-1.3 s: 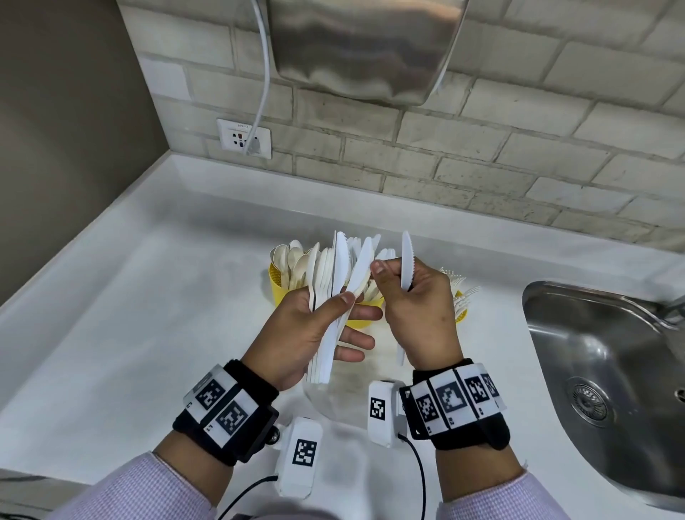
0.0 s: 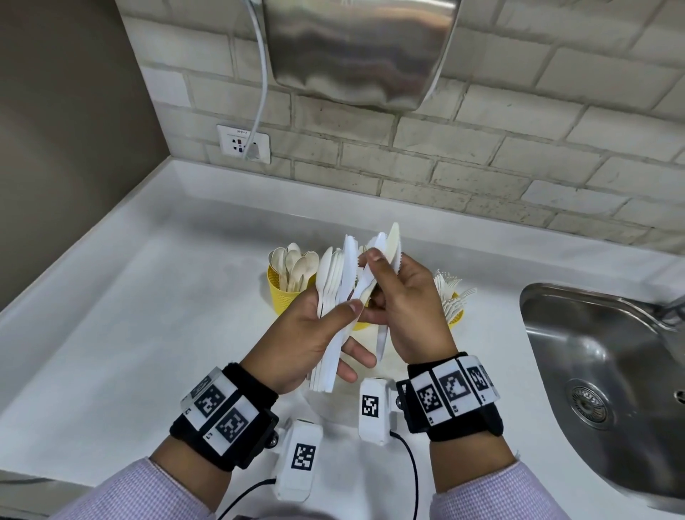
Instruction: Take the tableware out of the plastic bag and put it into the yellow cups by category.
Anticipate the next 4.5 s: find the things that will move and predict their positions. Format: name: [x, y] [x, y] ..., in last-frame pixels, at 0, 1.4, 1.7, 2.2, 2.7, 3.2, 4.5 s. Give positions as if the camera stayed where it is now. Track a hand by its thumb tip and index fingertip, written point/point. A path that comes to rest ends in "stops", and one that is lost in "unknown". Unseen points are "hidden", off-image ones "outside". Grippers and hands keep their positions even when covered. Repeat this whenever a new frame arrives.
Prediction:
bunch of white plastic knives: [387, 281] [400, 270] [439, 275] [420, 287] hidden [433, 305] hidden
bunch of white plastic spoons: [325, 313] [330, 315] [330, 315] [336, 319] [338, 321] [340, 317] [302, 327]
left hand: [362, 299]/[373, 280] [363, 295]/[372, 305] [362, 298]/[357, 315] [372, 308]/[362, 328] [380, 310]/[375, 333] [371, 305]/[379, 324] [324, 301]/[329, 334]
right hand: [375, 251]/[357, 262] [391, 244]/[382, 259] [456, 243]/[447, 248] [400, 243]/[380, 251] [389, 248]/[393, 252] [398, 241]/[387, 262] [350, 276]/[345, 294]

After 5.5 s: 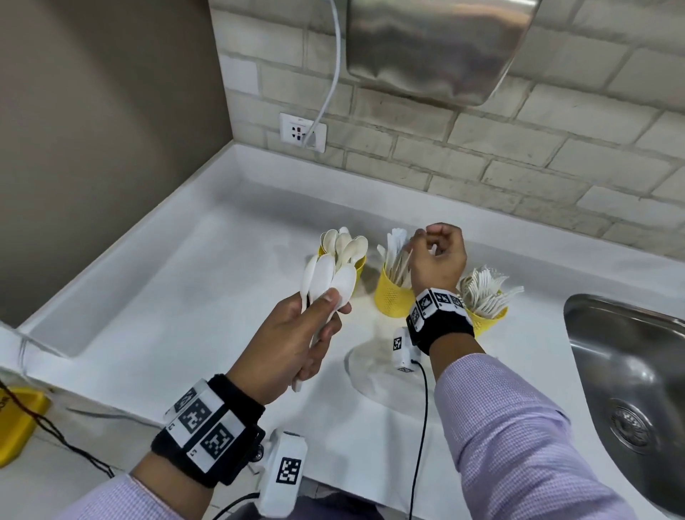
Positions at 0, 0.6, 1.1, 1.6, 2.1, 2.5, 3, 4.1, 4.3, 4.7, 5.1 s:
bunch of white plastic spoons: [318, 309] [328, 299] [329, 301] [337, 319] [350, 327] [357, 318] [360, 305] [357, 325] [358, 304] [376, 288] [374, 259]
left hand: [331, 291]/[344, 312] [352, 276]/[357, 306] [354, 277]/[363, 302] [388, 341]/[390, 322] [385, 362]/[399, 326] [402, 344]/[404, 311] [387, 287]/[394, 318] [405, 333]/[401, 336] [401, 327]/[395, 309] [407, 311]/[398, 313] [376, 270]/[379, 268]
right hand: [420, 230]/[426, 228] [366, 272]/[360, 267] [425, 257]/[415, 266] [364, 286]/[365, 274] [379, 280]/[380, 275] [398, 263]/[396, 270] [401, 270]/[402, 256] [368, 279]/[360, 276] [384, 255]/[374, 262] [397, 242]/[389, 258] [381, 235]/[387, 243]

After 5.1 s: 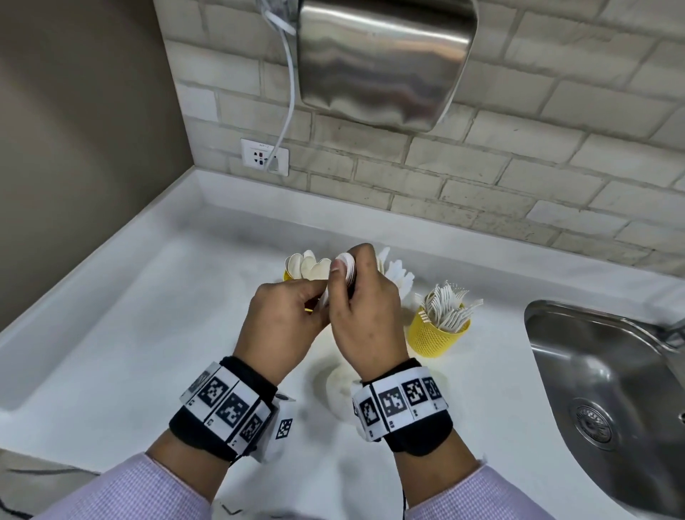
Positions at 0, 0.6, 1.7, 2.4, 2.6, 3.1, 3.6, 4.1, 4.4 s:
bunch of white plastic spoons: [334, 285] [302, 251] [317, 280] stops
left hand: [334, 297]/[340, 293] [314, 257]/[313, 244] [326, 274]/[323, 248] [305, 305]/[308, 301] [306, 306]/[309, 300] [356, 321]/[363, 301] [359, 316]/[357, 319] [362, 323]/[365, 319] [370, 330]/[370, 313]
right hand: [337, 262]/[344, 270] [328, 296]/[328, 283] [372, 318]/[371, 304] [375, 315]/[370, 318] [372, 313]/[371, 315] [451, 337]/[448, 331] [449, 344]/[442, 331] [448, 348]/[439, 338] [452, 349]/[442, 338]

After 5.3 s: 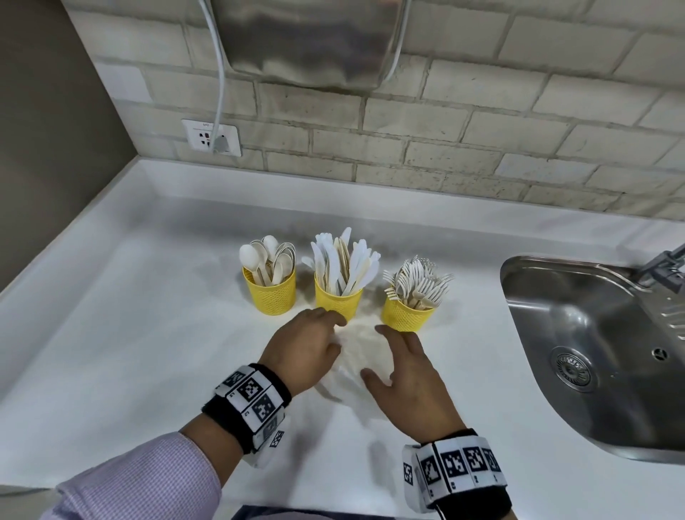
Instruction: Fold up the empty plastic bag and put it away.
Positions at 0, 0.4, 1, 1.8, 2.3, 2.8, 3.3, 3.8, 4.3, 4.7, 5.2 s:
translucent plastic bag: [355, 370] [336, 339] [334, 340] [344, 341] [358, 349] [400, 222] [390, 399] [354, 366] [330, 421] [353, 372] [362, 378]
left hand: [336, 338]/[345, 317] [347, 322]/[331, 307] [313, 381]/[281, 347] [238, 313]/[205, 321] [274, 361]/[273, 346] [164, 288]/[70, 263] [420, 428]/[388, 326] [281, 370]/[279, 361] [247, 435]/[275, 392] [301, 434]/[304, 379] [256, 336]/[281, 341]
right hand: [364, 369]/[374, 330] [347, 369]/[367, 312] [351, 338]/[350, 336] [449, 352]/[456, 383] [456, 361]/[455, 334] [556, 316]/[552, 297] [445, 322]/[509, 386] [453, 356]/[468, 364] [429, 439]/[405, 387] [441, 409]/[415, 354] [471, 345]/[460, 368]

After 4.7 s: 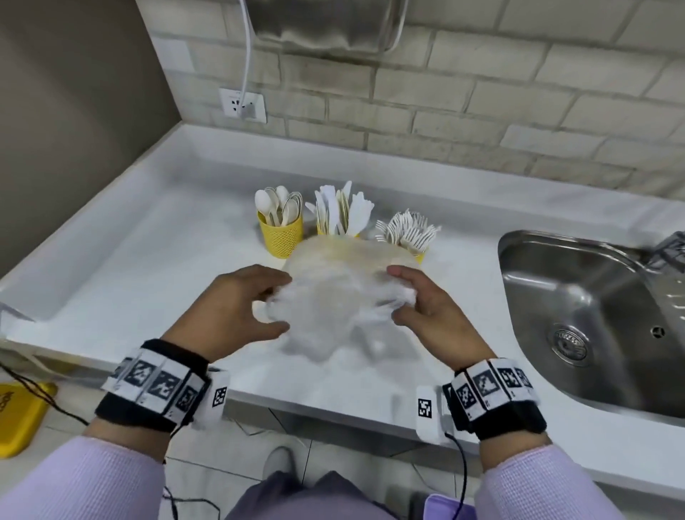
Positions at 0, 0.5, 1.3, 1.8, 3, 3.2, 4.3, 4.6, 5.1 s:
translucent plastic bag: [337, 295] [340, 290] [346, 263] [357, 277] [363, 254] [353, 255] [362, 287] [360, 301] [380, 277]
left hand: [285, 324]/[291, 284] [248, 225]/[269, 238] [265, 237]/[268, 214] [310, 291]/[309, 246] [359, 242]/[379, 253] [355, 230]/[376, 237] [337, 270]/[345, 278] [357, 300]/[359, 294] [372, 276]/[366, 287]
right hand: [398, 315]/[384, 273] [426, 261]/[419, 284] [402, 286]/[395, 251] [411, 298]/[409, 273] [368, 252]/[369, 237] [352, 274]/[342, 257] [382, 298]/[390, 294] [385, 296]/[374, 297] [383, 267]/[371, 278]

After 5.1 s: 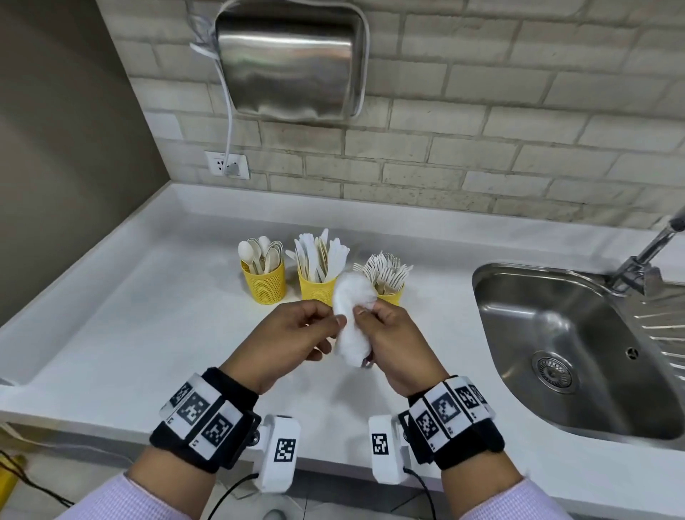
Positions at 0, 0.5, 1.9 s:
left hand: [344, 318]/[340, 328] [334, 309]/[342, 303] unknown

